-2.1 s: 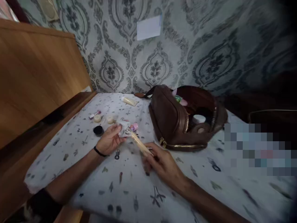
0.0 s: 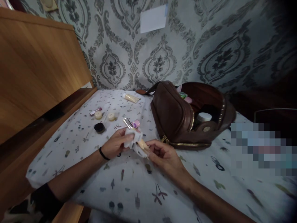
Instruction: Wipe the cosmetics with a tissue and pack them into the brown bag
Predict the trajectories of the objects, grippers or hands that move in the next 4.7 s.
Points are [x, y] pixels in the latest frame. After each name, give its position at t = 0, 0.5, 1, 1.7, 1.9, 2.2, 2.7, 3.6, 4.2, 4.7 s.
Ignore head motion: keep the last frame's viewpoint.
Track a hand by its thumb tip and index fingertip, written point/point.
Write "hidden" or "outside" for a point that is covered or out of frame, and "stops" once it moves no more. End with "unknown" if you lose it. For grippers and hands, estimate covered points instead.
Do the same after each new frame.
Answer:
beige cosmetic tube with silver cap: [137, 138] [140, 141] [141, 138] [139, 141] [139, 140] [139, 142] [141, 136] [147, 127] [148, 126] [150, 129]
white tissue: [134, 140] [129, 135] [131, 142] [120, 141] [121, 141] [120, 141] [132, 141] [157, 139] [157, 142] [146, 139]
left hand: [137, 135]/[138, 136] [134, 129]/[133, 133] [136, 134]/[138, 131] [128, 124]/[130, 128] [126, 122]/[130, 127] [126, 123]/[125, 128] unknown
right hand: [143, 150]/[142, 149] [146, 153]/[149, 159] [145, 150]/[149, 156] [144, 150]/[148, 156] [144, 150]/[149, 155] [145, 150]/[149, 156] [148, 145]/[149, 154] [151, 143]/[153, 152] [153, 142]/[153, 148] [149, 151]/[154, 150]

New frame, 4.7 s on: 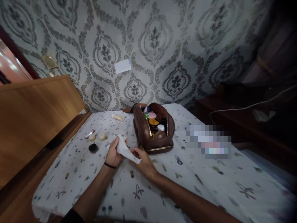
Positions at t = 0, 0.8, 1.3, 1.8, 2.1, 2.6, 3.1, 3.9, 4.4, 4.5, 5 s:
beige cosmetic tube with silver cap: [126, 143] [128, 147] [128, 156] [124, 156] [126, 154] [126, 149] [127, 110] [144, 108] stops
white tissue: [125, 150] [125, 170] [119, 188] [113, 178] [110, 178] [114, 170] [119, 161] stops
left hand: [120, 136]/[123, 137] [128, 149]/[130, 155] [129, 168]/[130, 170] [121, 169]/[119, 167] [117, 162]/[118, 156] [117, 156]/[118, 151] [118, 106]/[119, 110] [145, 103]/[142, 107] [142, 105]/[142, 106] [137, 109]/[138, 110] [117, 148]/[120, 139]
right hand: [127, 159]/[131, 157] [129, 149]/[127, 153] [127, 151]/[130, 154] [129, 148]/[128, 151] [132, 146]/[130, 147] [138, 141]/[134, 146] [129, 156]/[125, 160] [129, 154]/[125, 158] [130, 154]/[126, 158] [130, 153]/[125, 158] [128, 152]/[124, 157]

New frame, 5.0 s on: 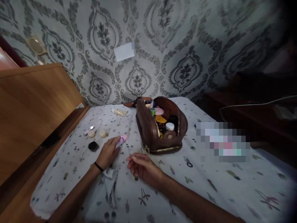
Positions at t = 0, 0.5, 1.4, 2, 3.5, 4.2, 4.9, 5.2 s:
white tissue: [110, 186] [110, 186] [110, 186] [110, 186] [112, 161] [122, 143] [122, 146] [118, 144]
small pink and silver lipstick: [90, 129] [90, 129] [91, 128] hidden [123, 147] [122, 155] [126, 153] [125, 153]
left hand: [118, 147]/[122, 138] [118, 145]/[119, 139] [92, 127]/[90, 128] unknown
right hand: [132, 157]/[128, 161] [117, 150]/[115, 154] [125, 146]/[120, 151] [125, 146]/[121, 150] [123, 154]/[123, 152] [121, 156]/[118, 153] [123, 153]/[124, 153] [122, 153]/[123, 150]

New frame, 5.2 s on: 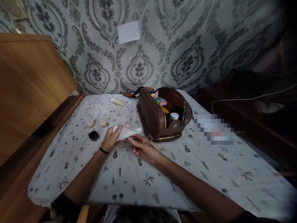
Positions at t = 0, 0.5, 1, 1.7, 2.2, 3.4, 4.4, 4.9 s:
white tissue: [126, 132] [128, 143] [129, 142] [126, 138] [129, 151] [119, 126] [131, 137] [124, 147]
small pink and silver lipstick: [130, 141] [130, 138] [131, 135] [129, 135] [129, 134] [132, 136] [130, 138] [129, 139]
left hand: [123, 127]/[124, 131] [129, 134]/[127, 128] [127, 132]/[127, 127] [121, 126]/[122, 133] [134, 142]/[129, 127] [109, 121]/[111, 121] [134, 139]/[133, 128] [124, 129]/[127, 131]
right hand: [130, 141]/[128, 138] [131, 139]/[129, 136] [132, 139]/[129, 134] [131, 141]/[127, 137] [132, 138]/[129, 136] [134, 137]/[133, 138] [135, 135]/[133, 133] [129, 143]/[127, 141]

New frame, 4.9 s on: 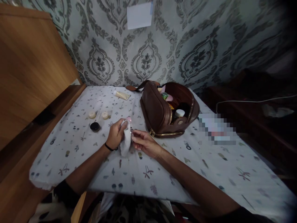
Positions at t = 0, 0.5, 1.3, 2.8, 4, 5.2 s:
white tissue: [126, 140] [126, 130] [129, 127] [128, 128] [130, 135] [124, 126]
small pink and silver lipstick: [132, 132] [135, 126] [134, 129] [136, 130] [137, 129] [135, 128]
left hand: [127, 122]/[129, 124] [130, 134]/[129, 132] [129, 129]/[131, 124] [129, 131]/[129, 129] [132, 139]/[132, 136] [127, 127]/[124, 126]
right hand: [132, 137]/[129, 134] [138, 130]/[135, 128] [135, 131]/[133, 129] [136, 130]/[132, 128] [137, 129]/[133, 129] [135, 132]/[132, 128]

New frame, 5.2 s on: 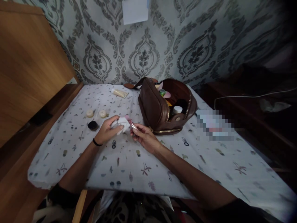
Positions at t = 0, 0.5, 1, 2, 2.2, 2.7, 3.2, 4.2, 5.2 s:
white tissue: [122, 125] [121, 123] [124, 128] [125, 137] [126, 141] stops
small pink and silver lipstick: [133, 126] [130, 129] [135, 126] [134, 125] [132, 127] [136, 125] [175, 87] [172, 91] hidden
left hand: [124, 125]/[122, 124] [121, 121]/[119, 123] [125, 127]/[122, 128] [127, 136]/[127, 132] [127, 128]/[128, 126] [147, 122]/[143, 122] [180, 84]/[182, 82] unknown
right hand: [132, 130]/[130, 126] [129, 134]/[128, 128] [134, 128]/[133, 127] [133, 129]/[133, 128] [131, 133]/[131, 127] [136, 141]/[137, 125] [136, 146]/[136, 139] [135, 147]/[134, 140] [137, 145]/[135, 140]

